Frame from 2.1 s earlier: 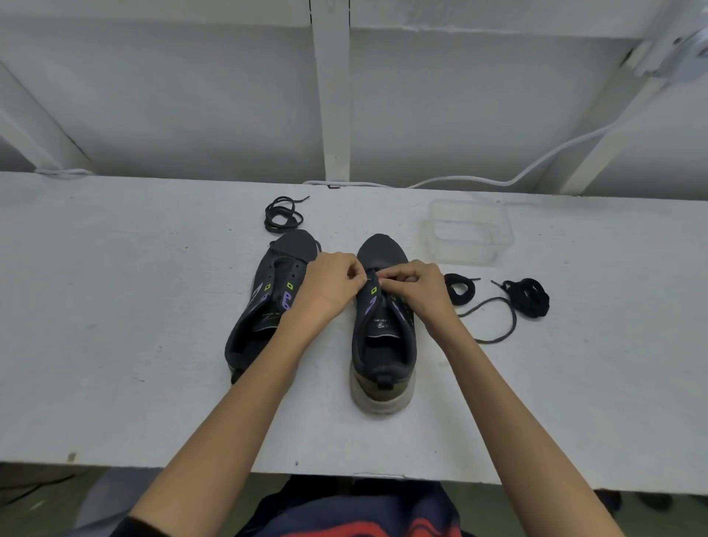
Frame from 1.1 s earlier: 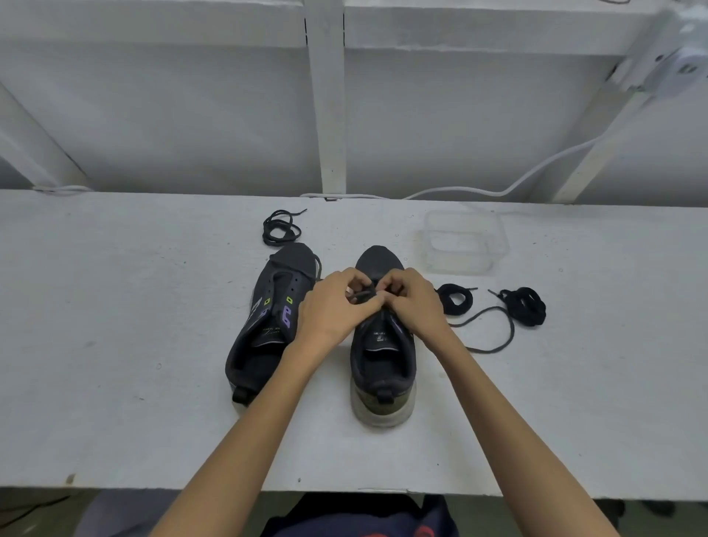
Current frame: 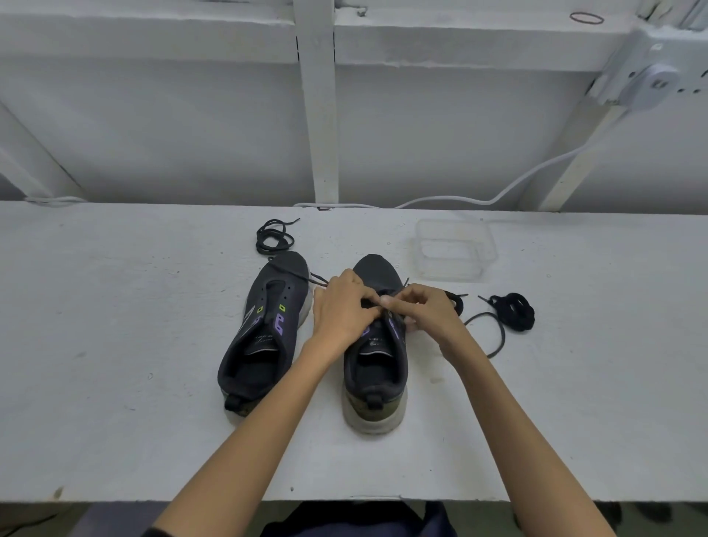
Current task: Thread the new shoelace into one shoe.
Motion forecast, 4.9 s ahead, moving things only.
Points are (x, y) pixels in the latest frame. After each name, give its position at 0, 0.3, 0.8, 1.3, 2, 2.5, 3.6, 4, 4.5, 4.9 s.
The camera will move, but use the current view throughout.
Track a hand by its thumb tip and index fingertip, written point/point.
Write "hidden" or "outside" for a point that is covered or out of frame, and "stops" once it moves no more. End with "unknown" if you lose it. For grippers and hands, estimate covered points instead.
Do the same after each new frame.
loose black shoelace: (382, 296) (384, 292) (375, 288) (380, 286) (380, 280) (379, 278) (383, 280) (381, 277) stops
coiled black shoelace: (455, 302) (455, 302) (455, 302) (455, 302) (455, 302) (455, 302) (455, 302) (455, 302) (455, 302) (417, 291)
left hand: (381, 303)/(381, 299) (377, 289)/(369, 297) (378, 296)/(373, 291) (382, 294)/(380, 280) (382, 289)/(391, 284) (390, 293)/(392, 283) (388, 290)/(388, 289) stops
right hand: (380, 303)/(390, 307) (399, 306)/(399, 299) (382, 287)/(380, 284) (381, 289)/(381, 284) (383, 273)/(380, 267) (379, 280)/(378, 275) (432, 302)/(421, 295) (418, 301)/(403, 288) (402, 254)/(380, 232) (408, 311)/(415, 281)

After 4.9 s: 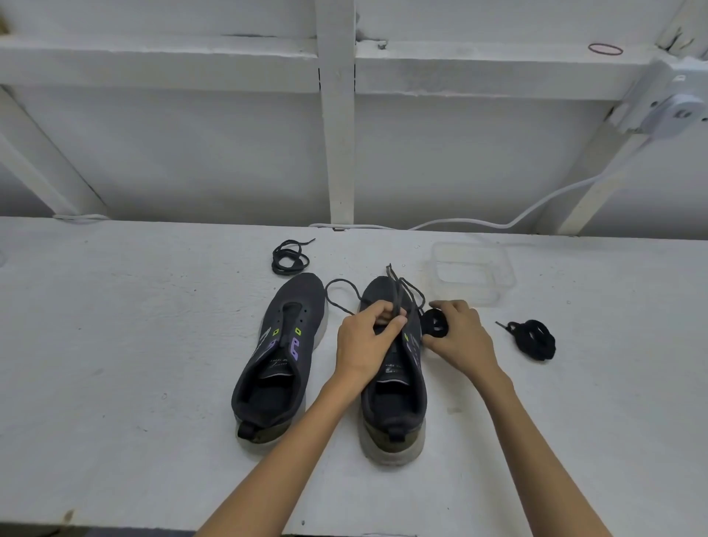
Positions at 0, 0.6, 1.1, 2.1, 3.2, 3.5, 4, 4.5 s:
loose black shoelace: (397, 297) (396, 298) (392, 293) (395, 280) (397, 236) (396, 242) (395, 314) (394, 323)
coiled black shoelace: (437, 322) (463, 332) (479, 330) stops
left hand: (402, 316)/(403, 315) (401, 316)/(402, 315) (402, 315)/(400, 312) (407, 309)/(401, 305) (413, 331)/(397, 298) (413, 325)/(394, 308) (338, 271)/(332, 245) (322, 266)/(321, 253)
right hand: (424, 336)/(430, 305) (452, 338)/(446, 320) (385, 305)/(388, 300) (389, 301)/(402, 310) (398, 189)/(406, 190) (401, 184)/(403, 188) (442, 274)/(444, 252) (448, 274)/(480, 297)

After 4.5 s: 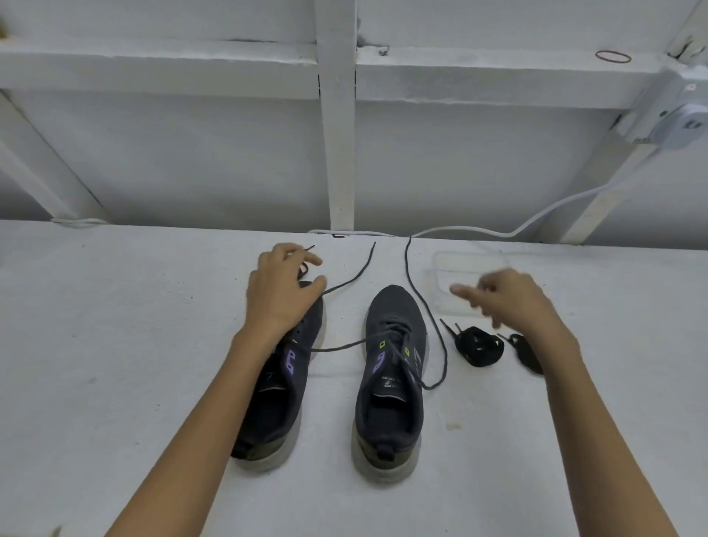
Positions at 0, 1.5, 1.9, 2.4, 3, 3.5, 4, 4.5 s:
left hand: (320, 277)/(319, 263) (365, 285)/(372, 293) (371, 345)/(380, 345) (374, 344)/(377, 344) (367, 359)/(372, 359) (368, 346)/(373, 347) (378, 344)/(383, 340) (387, 345)/(390, 338)
right hand: (449, 286)/(481, 311) (394, 306)/(392, 312) (413, 342)/(404, 337) (418, 357)/(413, 356) (401, 349)/(406, 351) (386, 348)/(382, 349) (390, 350)/(385, 347) (390, 348)/(392, 350)

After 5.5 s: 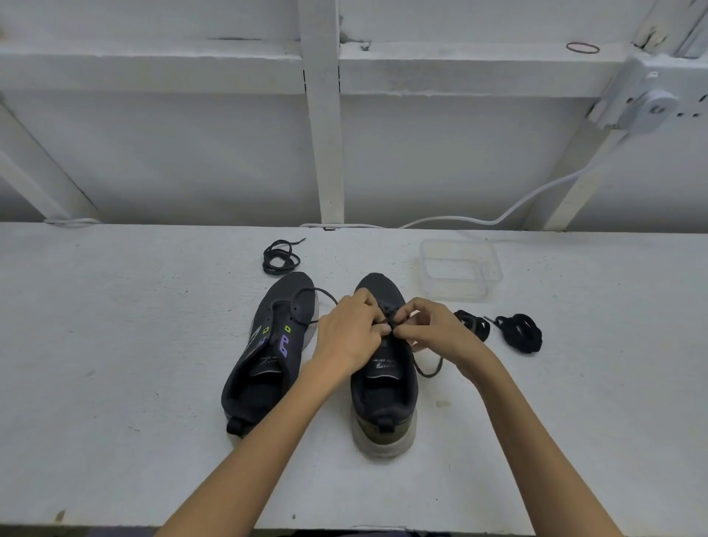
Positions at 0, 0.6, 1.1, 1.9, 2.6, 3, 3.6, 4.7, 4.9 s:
loose black shoelace: (389, 320) (381, 313) (386, 311) (384, 275) (393, 248) (385, 259) (390, 276) (387, 328) (387, 328)
left hand: (388, 319)/(380, 319) (375, 319)/(375, 306) (394, 324)/(395, 300) (390, 308)/(397, 307) (399, 318)/(401, 311) (393, 300)/(399, 300) (412, 326)/(393, 294) (302, 304)/(298, 277) (371, 274)/(371, 255)
right hand: (394, 334)/(395, 325) (383, 321)/(381, 319) (385, 315)/(384, 314) (385, 214)/(392, 212) (391, 206)/(395, 209) (383, 239)/(401, 264) (385, 245)/(387, 256) (450, 316)/(454, 325) (419, 254)/(414, 252)

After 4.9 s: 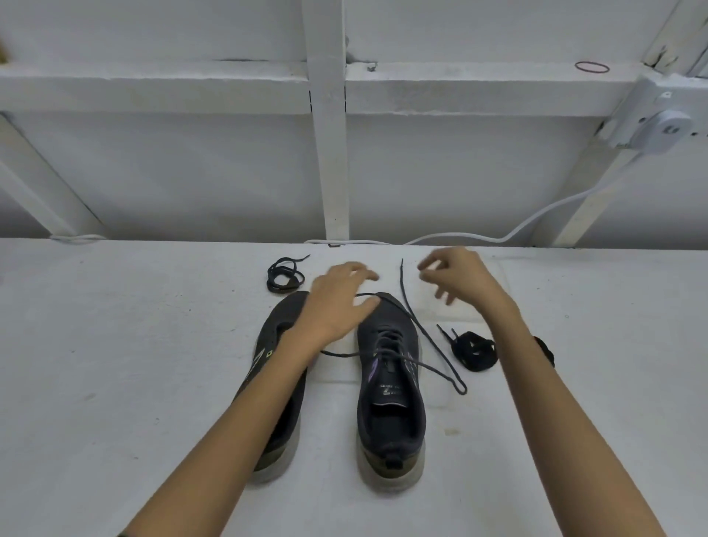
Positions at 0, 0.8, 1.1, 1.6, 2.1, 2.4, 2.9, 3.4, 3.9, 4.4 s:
left hand: (378, 296)/(377, 275) (375, 287)/(387, 286) (336, 313)/(354, 316) (367, 355)/(366, 363) (361, 357)/(362, 364) (363, 360)/(367, 365) (369, 361)/(372, 366) (374, 363)/(372, 360) (382, 361)/(388, 356) (399, 366)/(393, 356)
right hand: (427, 276)/(421, 273) (395, 263)/(392, 253) (406, 319)/(404, 321) (415, 365)/(414, 364) (411, 366)/(408, 370) (399, 357)/(406, 364) (384, 363)/(382, 371) (377, 371)/(377, 372) (396, 364)/(397, 369) (402, 369)/(400, 357)

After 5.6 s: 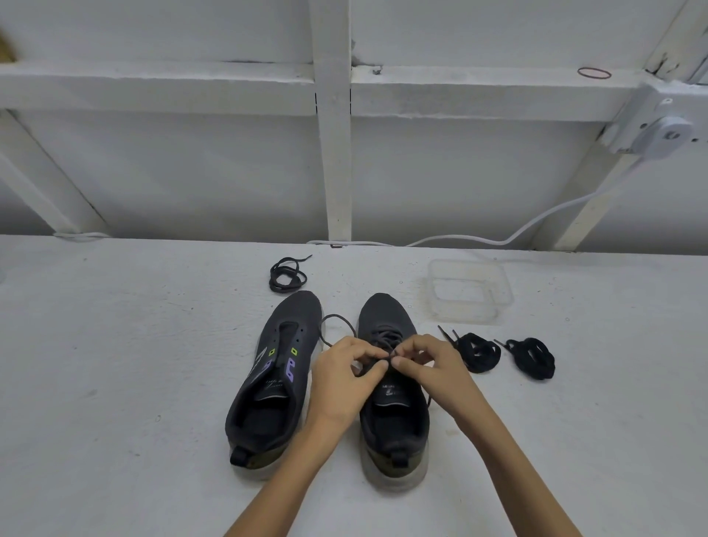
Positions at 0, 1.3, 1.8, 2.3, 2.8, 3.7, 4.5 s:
loose black shoelace: (389, 349) (390, 346) (397, 316) (400, 294) (392, 330) (387, 276) (389, 271)
left hand: (384, 361)/(390, 353) (402, 353)/(406, 338) (404, 356)/(405, 345) (401, 357)/(402, 349) (399, 359)/(401, 345) (411, 360)/(404, 332) (414, 335)/(407, 293)
right hand: (392, 360)/(394, 361) (392, 350)/(390, 349) (400, 251)/(402, 253) (392, 219)/(405, 213) (382, 339)/(393, 339) (379, 230)/(387, 239) (383, 229)/(384, 233)

